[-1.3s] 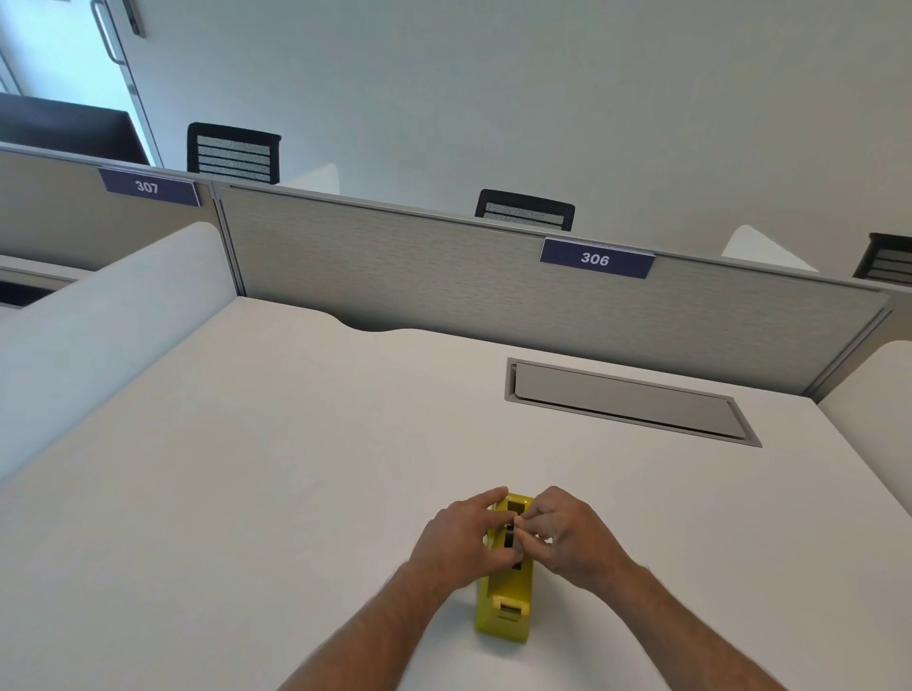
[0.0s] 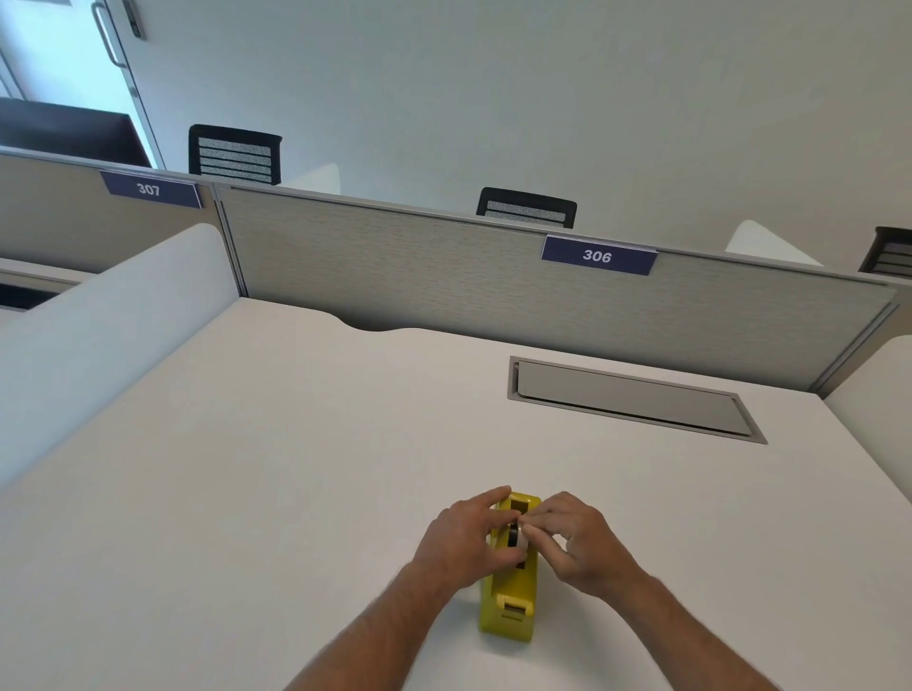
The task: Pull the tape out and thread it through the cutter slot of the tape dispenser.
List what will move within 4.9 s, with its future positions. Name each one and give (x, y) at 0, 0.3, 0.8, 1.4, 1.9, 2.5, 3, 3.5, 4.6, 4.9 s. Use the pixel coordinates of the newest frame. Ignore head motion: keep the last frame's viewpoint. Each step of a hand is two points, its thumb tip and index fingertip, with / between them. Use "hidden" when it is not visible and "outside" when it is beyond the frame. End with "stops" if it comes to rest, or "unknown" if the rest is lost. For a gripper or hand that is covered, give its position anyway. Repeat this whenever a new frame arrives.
left hand: (532, 546)/(528, 510) (530, 550)/(526, 509) (532, 548)/(526, 510) (530, 552)/(528, 507) (530, 551)/(527, 509) (530, 552)/(527, 508) (529, 553)/(528, 506) (529, 554)/(525, 510) (525, 560)/(522, 499) (513, 589)/(512, 496)
right hand: (524, 533)/(517, 530) (520, 538)/(515, 522) (526, 531)/(521, 534) (527, 524)/(522, 523) (517, 532)/(512, 518) (525, 523)/(519, 522) (529, 510)/(523, 515) (517, 537)/(512, 522) (521, 515)/(522, 513) (517, 533)/(524, 540)

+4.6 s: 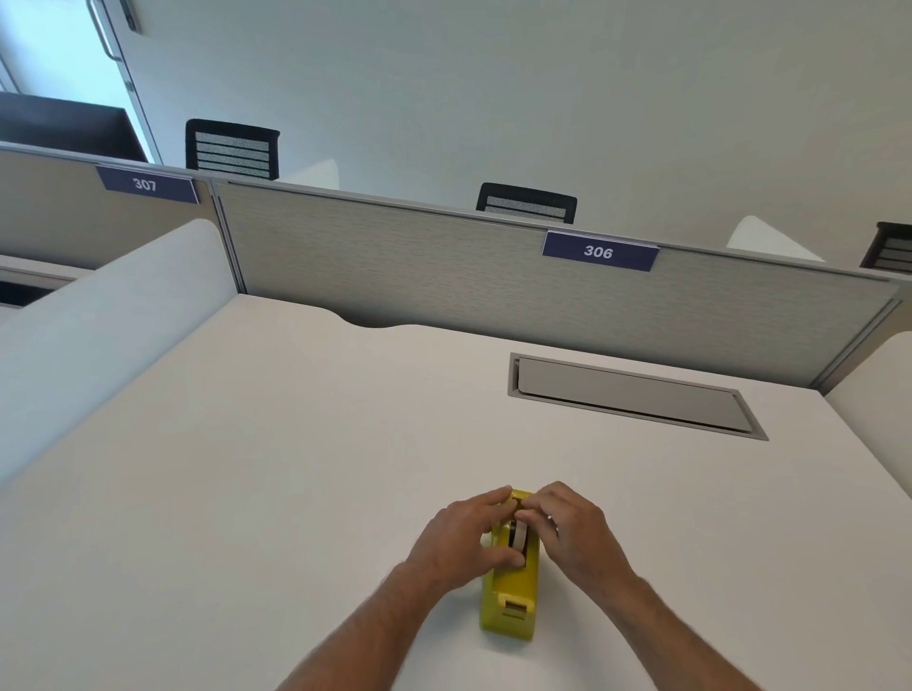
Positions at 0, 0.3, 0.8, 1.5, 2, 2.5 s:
left hand: (526, 558)/(523, 497) (514, 588)/(513, 494) stops
right hand: (523, 513)/(523, 510) (519, 531)/(525, 538) (517, 560)/(525, 566) (516, 599)/(527, 604) (513, 625)/(521, 623) (504, 648)/(507, 623)

